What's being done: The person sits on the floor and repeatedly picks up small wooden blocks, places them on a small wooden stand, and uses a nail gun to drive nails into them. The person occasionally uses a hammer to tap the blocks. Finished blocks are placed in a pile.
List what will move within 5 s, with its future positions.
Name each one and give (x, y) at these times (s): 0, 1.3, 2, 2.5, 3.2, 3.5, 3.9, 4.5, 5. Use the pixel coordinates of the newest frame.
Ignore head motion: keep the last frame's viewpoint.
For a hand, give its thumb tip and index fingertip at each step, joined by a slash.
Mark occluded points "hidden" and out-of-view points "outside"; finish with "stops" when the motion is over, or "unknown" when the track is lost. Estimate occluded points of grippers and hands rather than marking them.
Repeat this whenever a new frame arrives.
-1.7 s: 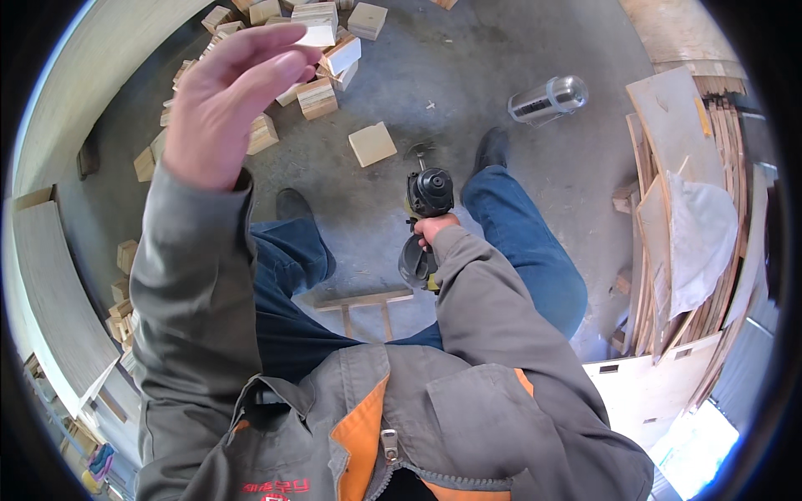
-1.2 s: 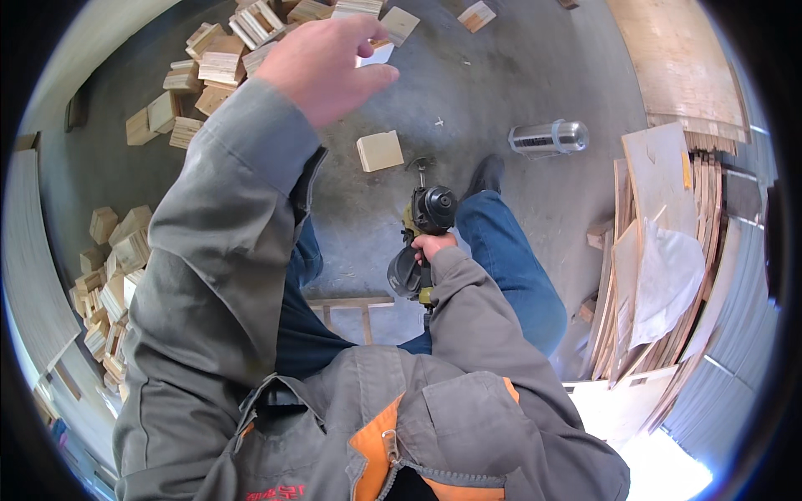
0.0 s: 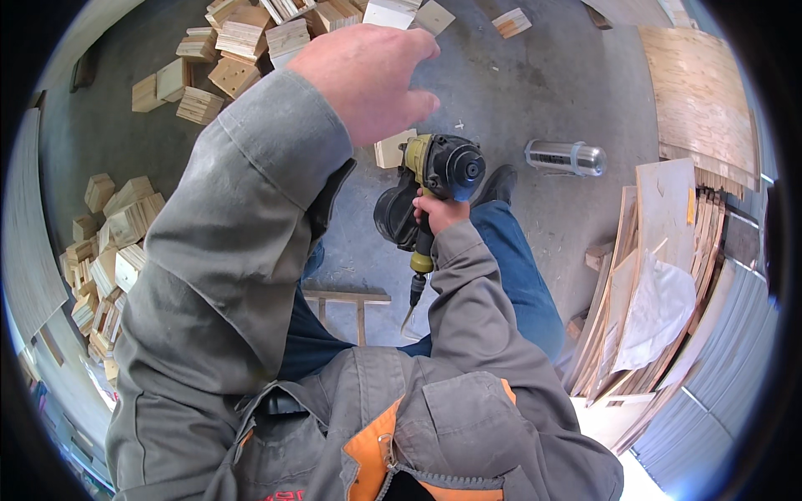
black and yellow-green coil nail gun: (430, 192) (433, 239) (426, 229) (422, 237) (433, 237) (434, 233) (436, 232) (426, 239) (438, 230)
plywood block with cream face: (393, 149) (393, 149) (393, 149) (400, 159) (402, 100) (288, 27) (184, 274) (98, 344) hidden
left hand: (422, 96)/(419, 51) (408, 127)/(418, 84) (377, 157)/(381, 126) (384, 184)/(395, 136) (392, 115)/(391, 74) (268, 71)/(269, 19) (190, 300)/(165, 268) (109, 357)/(80, 344) (162, 321)/(142, 307)
right hand: (416, 198)/(419, 193) (419, 251)/(419, 255) (412, 248)/(412, 252) (408, 254)/(409, 253) (417, 249)/(417, 252) (423, 242)/(422, 245) (429, 237)/(429, 241) stops

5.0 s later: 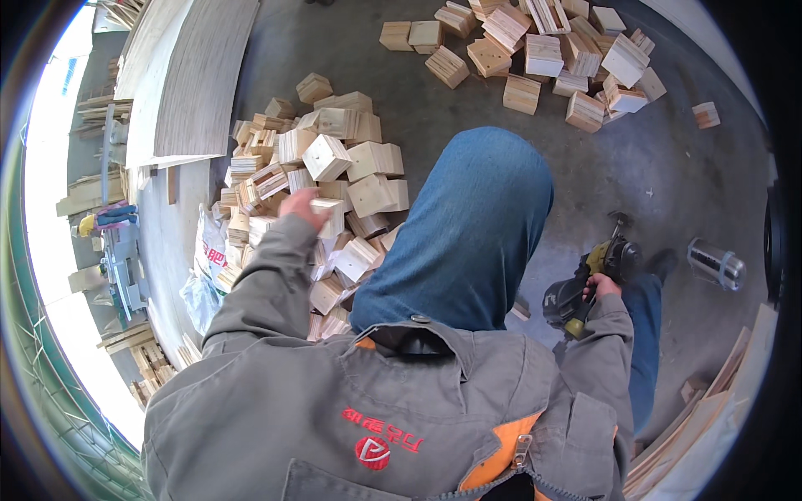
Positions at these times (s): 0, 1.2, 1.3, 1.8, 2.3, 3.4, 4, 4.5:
plywood block with white face and knotted face: (543, 55) (543, 55) (543, 55) (544, 56) (558, 104) (607, 172) stops
left hand: (326, 211)/(313, 190) (514, 83)/(517, 53) (518, 83)/(521, 49) (523, 62)/(535, 35) (543, 101)/(552, 77) (590, 168)/(580, 169) (581, 166)/(572, 165) (677, 99)/(674, 96)
right hand: (592, 275)/(590, 278) (580, 280)/(579, 282) (580, 281)/(578, 283) (578, 283)/(577, 286) (578, 281)/(577, 284) (574, 277)/(573, 279) (574, 278)/(573, 281) (581, 271)/(579, 274)

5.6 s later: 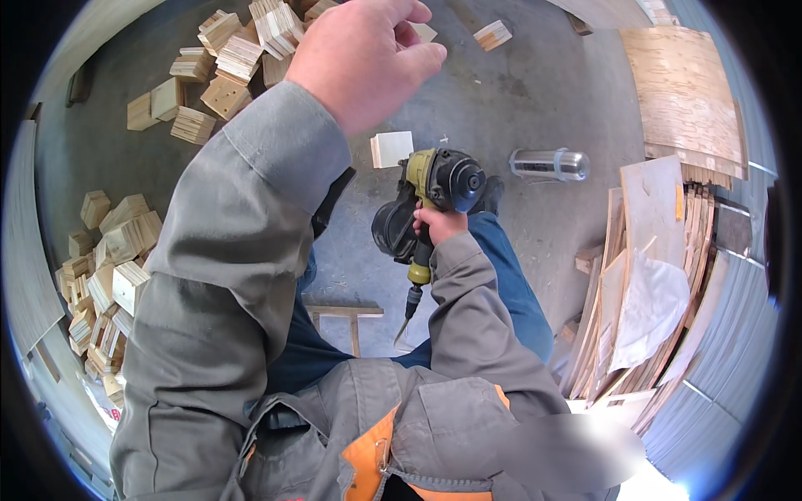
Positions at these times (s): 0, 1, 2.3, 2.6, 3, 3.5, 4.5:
black and yellow-green coil nail gun: (429, 200) (421, 248) (408, 237) (413, 238) stops
left hand: (441, 53)/(427, 24) (433, 71)/(422, 42) (383, 171)/(389, 149) (376, 149)/(377, 130) (375, 156)/(373, 119) (367, 169)/(372, 180) (441, 71)/(451, 74)
right hand: (416, 211)/(419, 207) (405, 260)/(406, 261) (403, 259)/(403, 254) (404, 259)/(406, 255) (403, 259)/(406, 257) (403, 258)/(406, 259) (402, 251)/(402, 256)

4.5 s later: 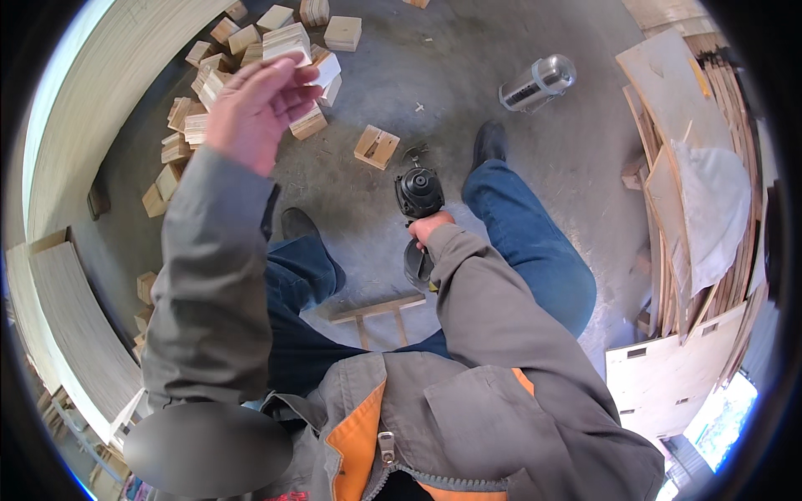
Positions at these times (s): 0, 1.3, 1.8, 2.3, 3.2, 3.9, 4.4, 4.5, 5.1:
black and yellow-green coil nail gun: (420, 209) (418, 190) (404, 168) (433, 215) (412, 218) (421, 218) (419, 217) (420, 216) (430, 210)
plywood block with white face and knotted face: (376, 147) (376, 147) (376, 147) (376, 147) (376, 147) (373, 146) (358, 145) (343, 139) (201, 203)
left hand: (278, 68)/(300, 61) (266, 69)/(256, 54) (273, 73)/(266, 55) (278, 75)/(271, 55) (327, 148)/(315, 131) (382, 168)/(357, 127) (360, 158)/(336, 121) (342, 154)/(319, 118) (211, 230)/(170, 198)
right hand: (413, 231)/(417, 236) (411, 209)/(411, 201) (393, 183)/(395, 179) (420, 234)/(423, 235) (413, 241)/(418, 233) (416, 239)/(422, 238) (414, 240)/(418, 242) (415, 241)/(418, 244) (421, 224)/(422, 227)

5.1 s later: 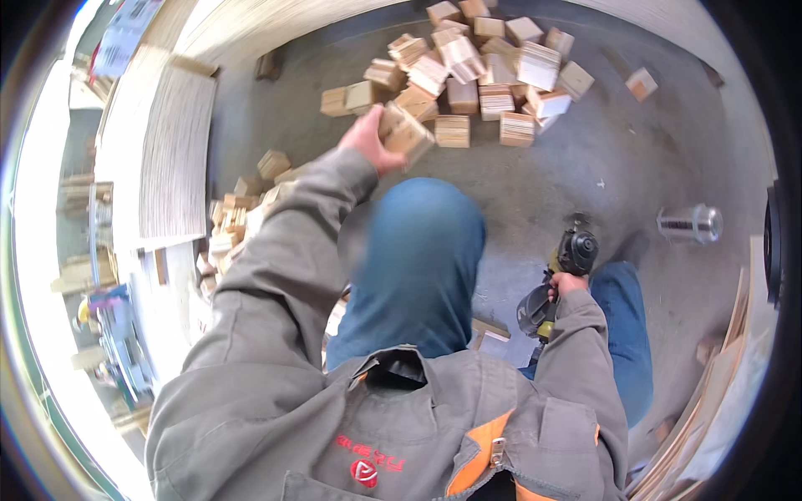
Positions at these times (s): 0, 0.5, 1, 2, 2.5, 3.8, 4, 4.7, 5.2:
black and yellow-green coil nail gun: (564, 269) (564, 269) (563, 266) (562, 265) (557, 266) (550, 263) (547, 259) (558, 266) (566, 265)
plywood block with white face and knotted face: (405, 134) (270, 231) (198, 297) hidden hidden hidden hidden hidden hidden
plywood block with tan face and notch: (452, 130) (452, 130) (452, 130) (452, 130) (452, 130) (525, 158) (537, 179) (529, 196) (538, 194)
left hand: (398, 161)/(374, 110) (352, 334)/(328, 296) (215, 304)/(182, 295) (410, 156)/(409, 132) (439, 146)/(449, 108) (517, 151)/(517, 133) (527, 165)/(522, 166) (516, 192)/(512, 199) (538, 119)/(535, 120)

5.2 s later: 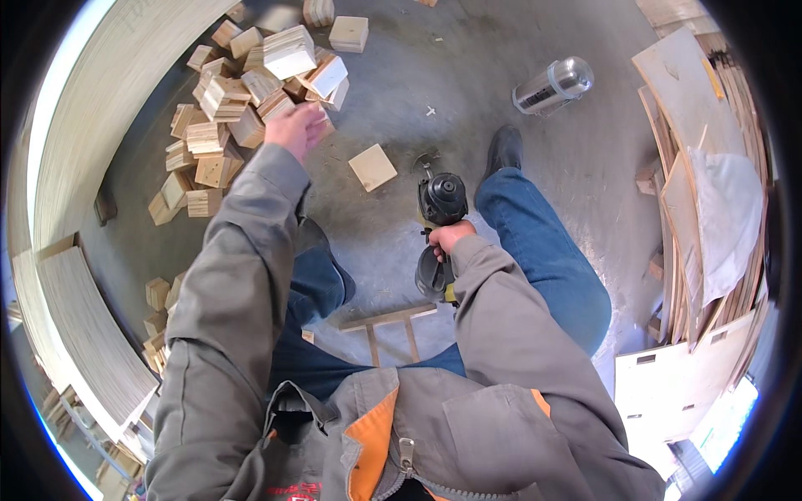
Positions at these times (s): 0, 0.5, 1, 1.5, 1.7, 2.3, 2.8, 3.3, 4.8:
black and yellow-green coil nail gun: (441, 215) (442, 220) (442, 226) (414, 201) (405, 191) (435, 194) (445, 234) (429, 231) (443, 228)
plywood block with tan face and notch: (372, 167) (372, 167) (372, 167) (372, 167) (372, 167) (328, 158) (320, 186) (320, 186) (376, 159)
left hand: (314, 107)/(316, 108) (232, 113)/(236, 97) (238, 75)/(226, 61) (211, 85)/(206, 77) (210, 90)/(201, 78) (212, 87)/(204, 82) (231, 85)/(221, 75) (296, 177)/(278, 157) (381, 181)/(361, 151)
right hand: (431, 239)/(433, 241) (431, 240)/(433, 242) (433, 244)/(437, 245) (405, 220)/(407, 210) (397, 208)/(400, 201) (428, 217)/(430, 213) (438, 253)/(440, 254) (429, 257)/(431, 252) (436, 253)/(438, 254)

